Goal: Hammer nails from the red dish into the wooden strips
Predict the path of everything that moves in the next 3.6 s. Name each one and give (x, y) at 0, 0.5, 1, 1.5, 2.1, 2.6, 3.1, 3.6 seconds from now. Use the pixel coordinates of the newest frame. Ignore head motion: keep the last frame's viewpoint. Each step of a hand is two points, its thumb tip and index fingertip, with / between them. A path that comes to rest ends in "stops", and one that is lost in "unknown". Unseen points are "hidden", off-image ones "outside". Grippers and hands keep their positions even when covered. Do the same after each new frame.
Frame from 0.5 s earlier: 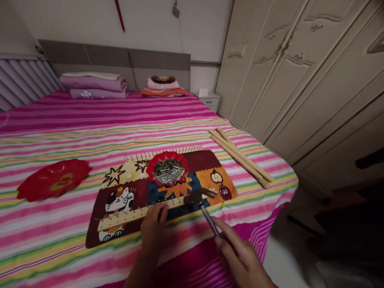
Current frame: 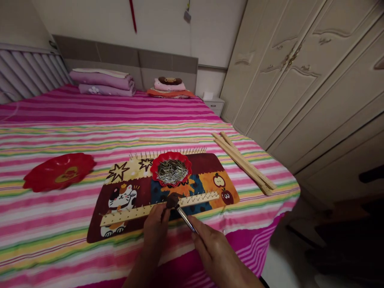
claw hammer with black grip: (187, 221) (241, 228) (241, 229) (241, 232) (241, 233) (241, 234) (230, 226) (182, 222)
small steel nail: hidden hidden hidden (163, 183) (159, 205) stops
left hand: (167, 208)/(170, 207) (163, 201)/(163, 198) (170, 175)/(169, 180) (161, 186)/(160, 185) (160, 207)/(157, 206) (163, 205)/(160, 203) (163, 206)/(163, 205) (162, 210)/(164, 209)
right hand: (196, 236)/(186, 213) (244, 237)/(243, 226) (244, 236)/(240, 228) (245, 237)/(240, 229) (243, 238)/(241, 229) (243, 237)/(240, 230) (232, 239)/(229, 221) (189, 236)/(180, 214)

